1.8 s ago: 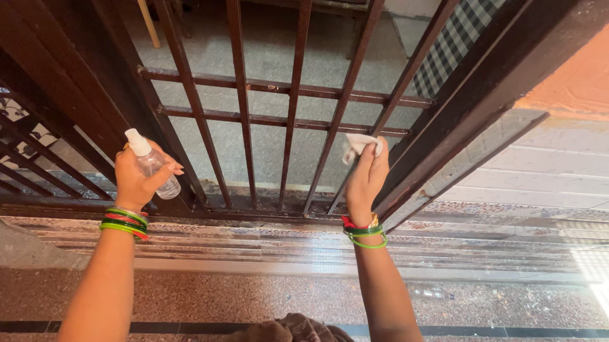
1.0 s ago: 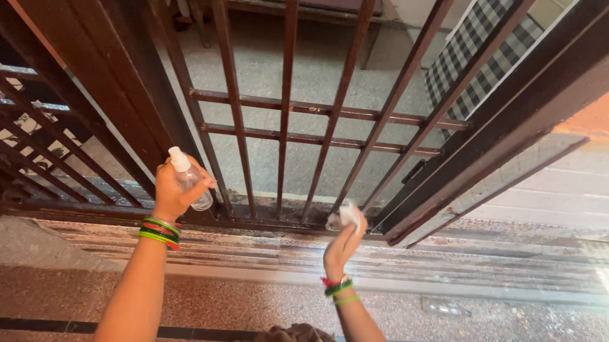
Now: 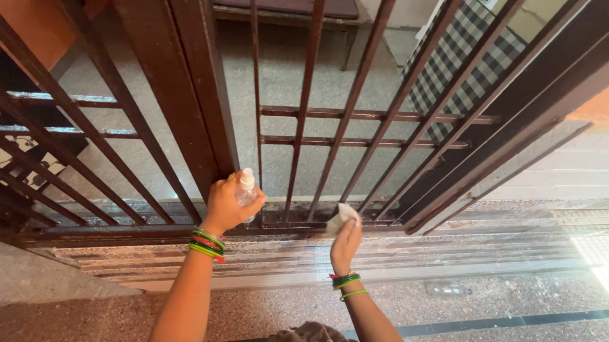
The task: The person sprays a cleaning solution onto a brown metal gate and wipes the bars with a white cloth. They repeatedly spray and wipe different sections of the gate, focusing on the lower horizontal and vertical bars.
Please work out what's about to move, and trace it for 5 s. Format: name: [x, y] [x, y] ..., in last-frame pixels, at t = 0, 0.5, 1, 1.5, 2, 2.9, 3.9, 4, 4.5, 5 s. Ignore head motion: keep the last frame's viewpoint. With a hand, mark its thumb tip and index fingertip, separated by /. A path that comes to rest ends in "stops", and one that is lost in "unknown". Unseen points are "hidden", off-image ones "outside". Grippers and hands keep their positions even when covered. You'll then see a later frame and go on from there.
clear spray bottle with white nozzle: [246, 194] [246, 195] [243, 199] [239, 202] [240, 202] [241, 202] [245, 203] [246, 204] [248, 207] [262, 247]
white cloth: [343, 218] [359, 166] [344, 214] [330, 152] [307, 216] [293, 159] [266, 164] [267, 150] [270, 207] [290, 227]
left hand: [264, 196]/[257, 190] [265, 196]/[257, 192] [259, 197]/[251, 195] [255, 202]/[250, 197] [258, 203]/[250, 197] [259, 203]/[250, 198] [262, 205]/[249, 192] [262, 205]/[249, 191] [262, 208]/[251, 198] [273, 253]/[277, 237]
right hand: [353, 219]/[350, 208] [365, 167]/[352, 164] [345, 218]/[340, 209] [340, 150]/[327, 147] [313, 213]/[310, 209] [306, 152]/[289, 150] [277, 166]/[263, 158] [276, 152]/[261, 145] [264, 212]/[260, 204] [281, 234]/[284, 224]

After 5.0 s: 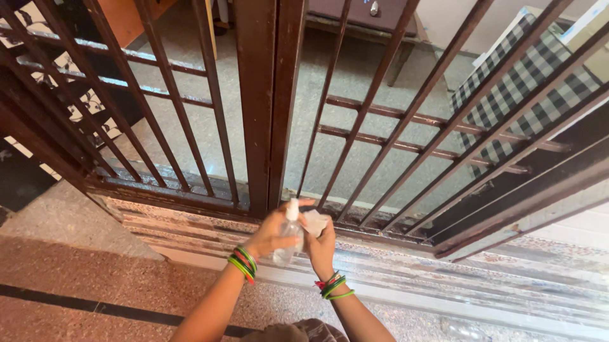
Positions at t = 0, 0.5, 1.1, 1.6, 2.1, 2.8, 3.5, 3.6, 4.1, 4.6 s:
clear spray bottle with white nozzle: [288, 233] [299, 248] [313, 262] [314, 266] [316, 270] [388, 215] [414, 194] stops
white cloth: [315, 222] [322, 232] [335, 240] [334, 242] [336, 257] [294, 179] [332, 159] [332, 159] [325, 163] [313, 193]
left hand: [298, 240]/[304, 226] [306, 251]/[317, 227] [322, 259]/[335, 240] [329, 271]/[331, 241] [330, 279]/[335, 257] [324, 215]/[298, 183] [325, 153]/[316, 145] [325, 151]/[319, 144] [322, 166]/[316, 161] [314, 192]/[308, 190]
right hand: [305, 227]/[311, 218] [334, 224]/[324, 225] [339, 233]/[341, 229] [342, 243]/[340, 232] [339, 248]/[340, 243] [372, 224]/[382, 209] [397, 201]/[411, 188] [396, 200]/[410, 188] [398, 198]/[413, 188] [396, 196]/[412, 182]

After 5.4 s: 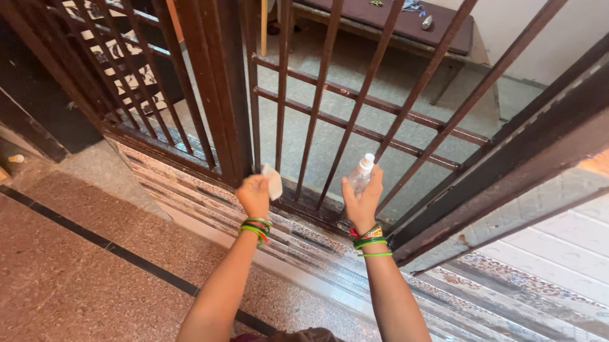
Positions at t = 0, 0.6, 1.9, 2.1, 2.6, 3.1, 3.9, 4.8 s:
white cloth: [272, 181] [257, 113] [258, 175] [257, 169] [255, 101] [256, 139] [281, 113] [279, 193]
left hand: [266, 177]/[265, 175] [257, 112]/[250, 106] [260, 177]/[258, 177] [259, 172]/[257, 168] [257, 108]/[250, 97] [255, 144]/[253, 138] [281, 119]/[282, 112] [276, 197]/[276, 192]

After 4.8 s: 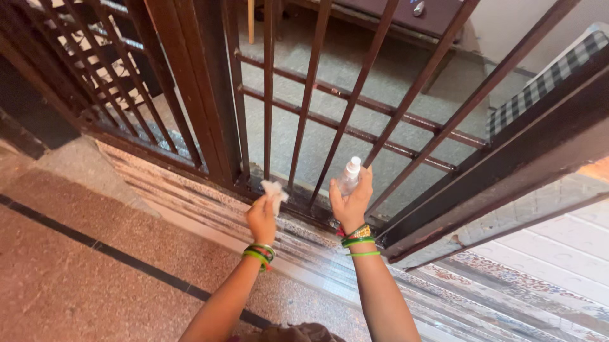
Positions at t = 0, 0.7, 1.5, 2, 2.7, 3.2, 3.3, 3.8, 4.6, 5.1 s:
clear spray bottle with white nozzle: [348, 179] [349, 179] [353, 189] [359, 211] [424, 233] [397, 221] [393, 222] stops
white cloth: [274, 194] [298, 165] [338, 145] [324, 181] [361, 173] [339, 190] [333, 199] [346, 205] [359, 208] [346, 212]
left hand: [271, 197]/[271, 192] [298, 170]/[292, 167] [330, 150]/[332, 147] [325, 183]/[319, 183] [355, 174]/[355, 168] [342, 192]/[335, 191] [336, 201]/[329, 200] [340, 210]/[340, 207] [363, 213]/[355, 211] [344, 214]/[342, 213]
right hand: [333, 180]/[353, 166] [334, 184]/[355, 169] [341, 201]/[353, 174] [347, 226]/[362, 192] [407, 241]/[440, 208] [386, 231]/[398, 208] [382, 231]/[397, 211] [377, 230]/[395, 212] stops

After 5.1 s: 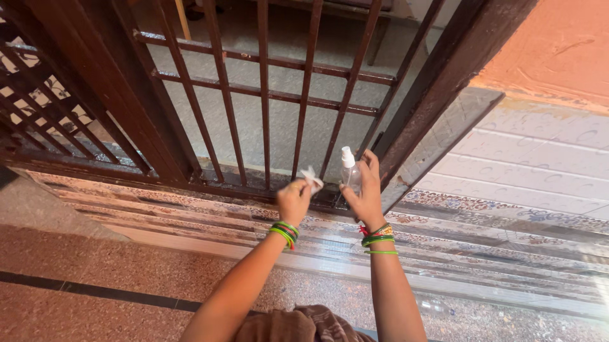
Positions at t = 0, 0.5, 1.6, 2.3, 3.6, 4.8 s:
white cloth: [311, 181] [308, 115] [231, 142] [270, 170] [251, 116] [200, 113]
left hand: [309, 183]/[308, 183] [308, 121]/[301, 119] [233, 142]/[229, 136] [271, 173]/[267, 171] [247, 117]/[244, 112] [188, 115]/[183, 109]

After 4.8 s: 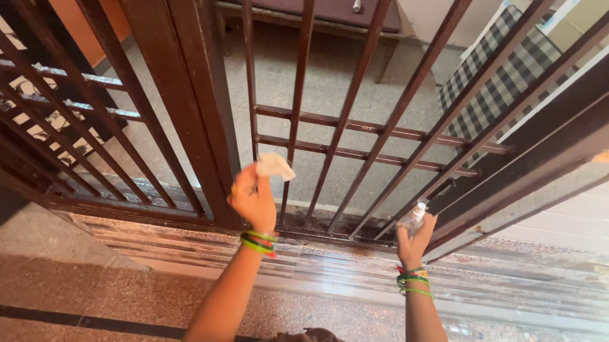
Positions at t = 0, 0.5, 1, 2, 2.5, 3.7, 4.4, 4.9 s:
white cloth: [275, 166] [270, 165] [271, 206] [259, 155] [260, 172] [252, 235] [253, 224] [275, 207]
left hand: [263, 169]/[258, 163] [287, 171]/[280, 170] [282, 208]/[277, 207] [254, 158]/[249, 156] [257, 173]/[249, 170] [245, 235]/[250, 231] [247, 236]/[246, 234] [284, 232]/[278, 212]

